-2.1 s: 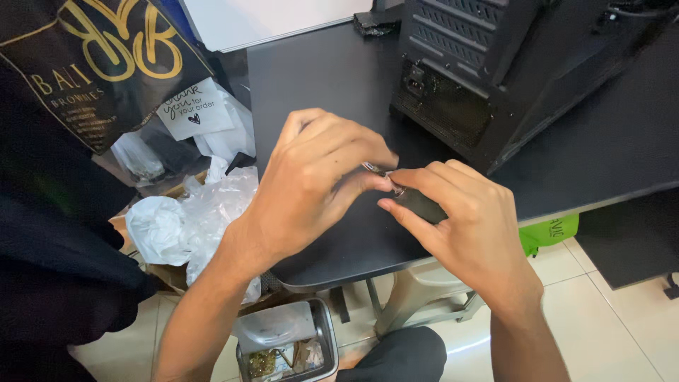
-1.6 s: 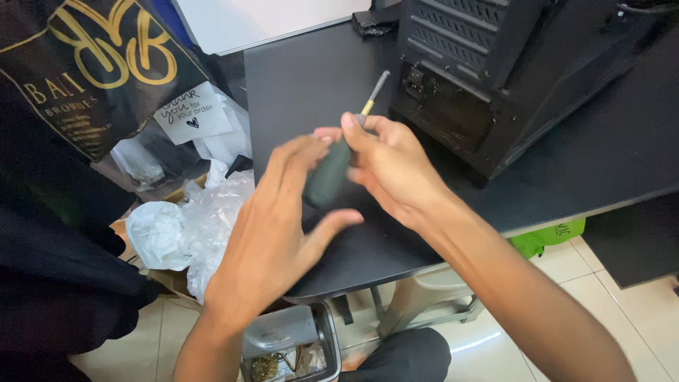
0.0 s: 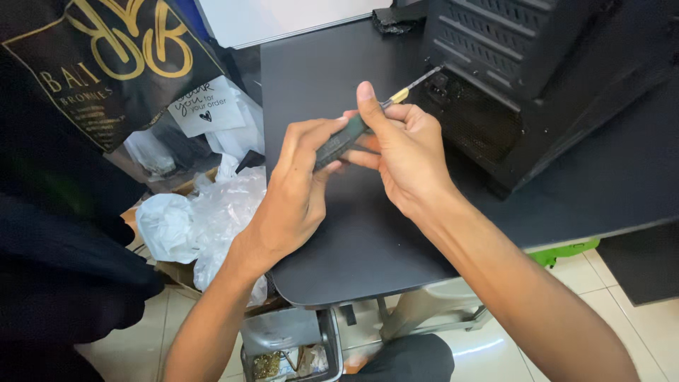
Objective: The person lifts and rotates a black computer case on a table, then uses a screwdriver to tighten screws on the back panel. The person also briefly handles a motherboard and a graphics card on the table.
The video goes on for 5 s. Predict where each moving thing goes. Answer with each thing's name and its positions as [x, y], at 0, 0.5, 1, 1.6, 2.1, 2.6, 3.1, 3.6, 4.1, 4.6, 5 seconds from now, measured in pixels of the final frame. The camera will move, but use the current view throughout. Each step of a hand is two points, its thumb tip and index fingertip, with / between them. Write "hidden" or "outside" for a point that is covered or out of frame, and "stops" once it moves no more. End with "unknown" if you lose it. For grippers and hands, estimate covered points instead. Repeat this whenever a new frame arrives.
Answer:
green-handled screwdriver: [351, 131] [358, 128] [355, 125] [353, 121] [326, 139] [328, 119] [333, 120] [329, 120] [333, 127] [334, 125] [328, 121]
left hand: [327, 168]/[343, 129] [341, 161]/[339, 128] [342, 141]/[333, 127] [333, 144]/[336, 116] [304, 105]/[316, 188] [300, 116]/[297, 133] [323, 143]/[327, 108] [323, 133]/[303, 91] [308, 109]/[307, 98] [309, 110]/[315, 130] [307, 116]/[309, 122]
right hand: [363, 93]/[371, 120] [374, 96]/[371, 112] [368, 123]/[350, 97] [366, 96]/[360, 134] [352, 128]/[354, 142] [341, 136]/[321, 86] [339, 132]/[318, 75] [334, 122]/[338, 108] [347, 118]/[344, 117] [349, 117]/[339, 113] [334, 139]/[326, 99]

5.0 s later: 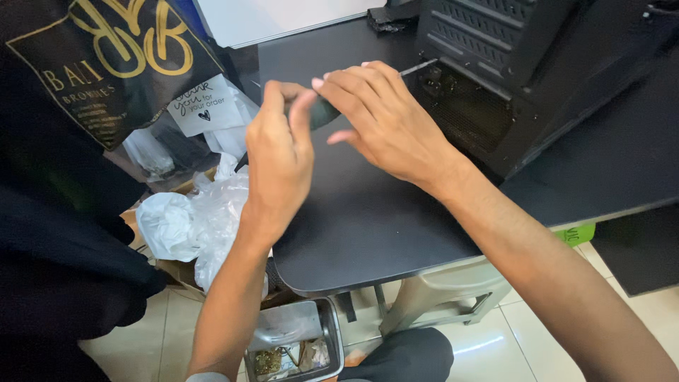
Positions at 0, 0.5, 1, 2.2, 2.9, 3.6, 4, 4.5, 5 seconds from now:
green-handled screwdriver: [326, 109] [327, 110] [317, 120] [342, 90] [472, 153] [459, 201] [450, 192] [447, 187] [452, 184]
left hand: [306, 103]/[307, 110] [303, 112]/[305, 105] [324, 129]/[312, 108] [288, 108]/[305, 95] [389, 157]/[386, 130] [421, 154]/[415, 134] [415, 154]/[412, 141] [415, 154]/[416, 135] [415, 154]/[419, 127]
right hand: [332, 128]/[324, 87] [334, 111]/[320, 86] [345, 110]/[317, 78] [352, 113]/[343, 70] [458, 173]/[514, 159] [445, 228]/[468, 218] [440, 210]/[440, 176] [435, 197]/[436, 177] [448, 198]/[435, 179]

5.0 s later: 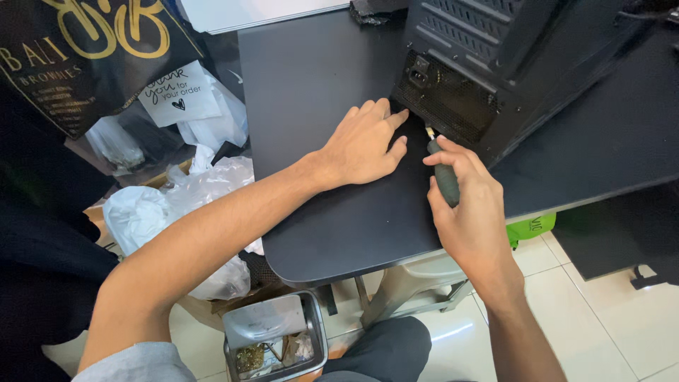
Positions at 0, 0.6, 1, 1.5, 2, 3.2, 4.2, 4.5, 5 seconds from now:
green-handled screwdriver: [443, 172] [443, 187] [445, 188] [456, 186] [459, 186] [384, 135] [377, 184] [374, 185] [368, 186]
left hand: [405, 144]/[407, 118] [385, 136]/[407, 121] [398, 137]/[404, 136] [421, 140]/[430, 138] [433, 144]/[439, 130] [337, 179]/[332, 133] [350, 220]/[346, 167] [356, 223]/[344, 170] [356, 217]/[351, 172]
right hand: [439, 186]/[427, 167] [441, 207]/[426, 191] [443, 210]/[428, 195] [453, 206]/[441, 190] [454, 205]/[454, 192] [345, 165]/[328, 145] [389, 188]/[360, 174] [390, 193]/[365, 182] [386, 207]/[357, 160]

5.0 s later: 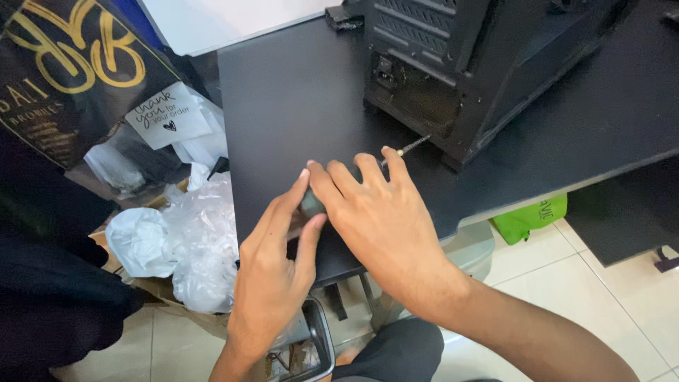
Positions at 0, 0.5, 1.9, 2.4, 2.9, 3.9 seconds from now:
green-handled screwdriver: [329, 191] [324, 190] [322, 188] [322, 191] [322, 182] [322, 175]
left hand: [316, 223]/[305, 179] [316, 217]/[304, 189] [315, 211]/[306, 188] [325, 214]/[314, 189] [317, 205]/[315, 181] [323, 186]/[312, 181]
right hand: [354, 210]/[317, 166] [339, 195]/[325, 175] [302, 211]/[337, 187] [299, 219]/[335, 184] [333, 193]/[322, 177] [339, 184]/[328, 154]

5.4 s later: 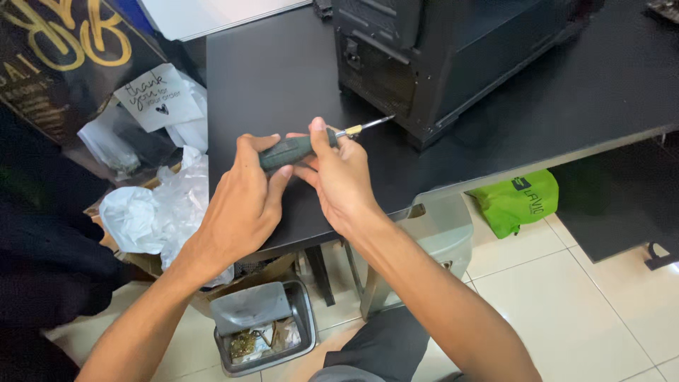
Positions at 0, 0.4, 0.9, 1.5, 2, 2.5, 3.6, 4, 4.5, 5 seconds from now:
left hand: [281, 172]/[273, 150] [283, 174]/[275, 154] [288, 163]/[279, 162] [284, 171]/[271, 141] [284, 164]/[277, 144] [285, 167]/[276, 150] [285, 165]/[278, 153] [286, 166]/[278, 156] [293, 171]/[283, 156] [292, 161]/[285, 170]
right hand: [319, 126]/[310, 133] [319, 128]/[311, 135] [314, 149]/[314, 126] [317, 131]/[316, 133] [310, 146]/[313, 131] [311, 150]/[313, 134] [316, 145]/[316, 134] [318, 145]/[317, 135] [332, 136]/[321, 138] [319, 149]/[318, 130]

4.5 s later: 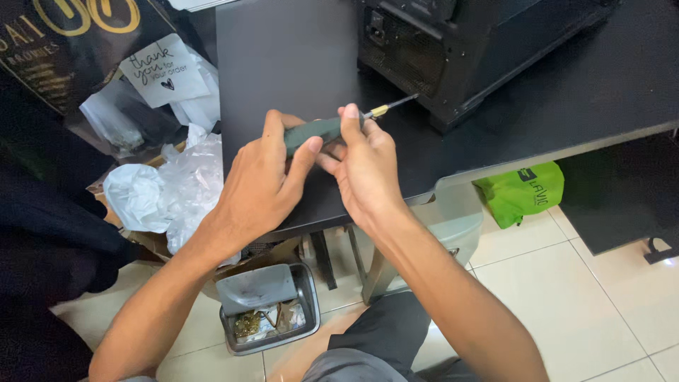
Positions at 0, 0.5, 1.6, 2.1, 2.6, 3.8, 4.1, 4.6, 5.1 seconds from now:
green-handled screwdriver: [327, 129] [329, 134] [323, 125] [324, 130] [323, 114] [325, 124] [321, 119] [331, 129] [322, 121]
left hand: [313, 150]/[302, 134] [310, 140]/[300, 150] [304, 144]/[301, 118] [287, 98]/[301, 162] [304, 116]/[292, 125] [284, 86]/[294, 165] [296, 111]/[294, 133] [305, 121]/[267, 175] [307, 136]/[293, 130]
right hand: [352, 114]/[338, 117] [338, 128]/[336, 108] [336, 96]/[336, 124] [333, 129]/[333, 111] [333, 115]/[329, 122] [332, 124]/[340, 120] [331, 116]/[326, 117] [337, 117]/[329, 108] [330, 103]/[321, 125]

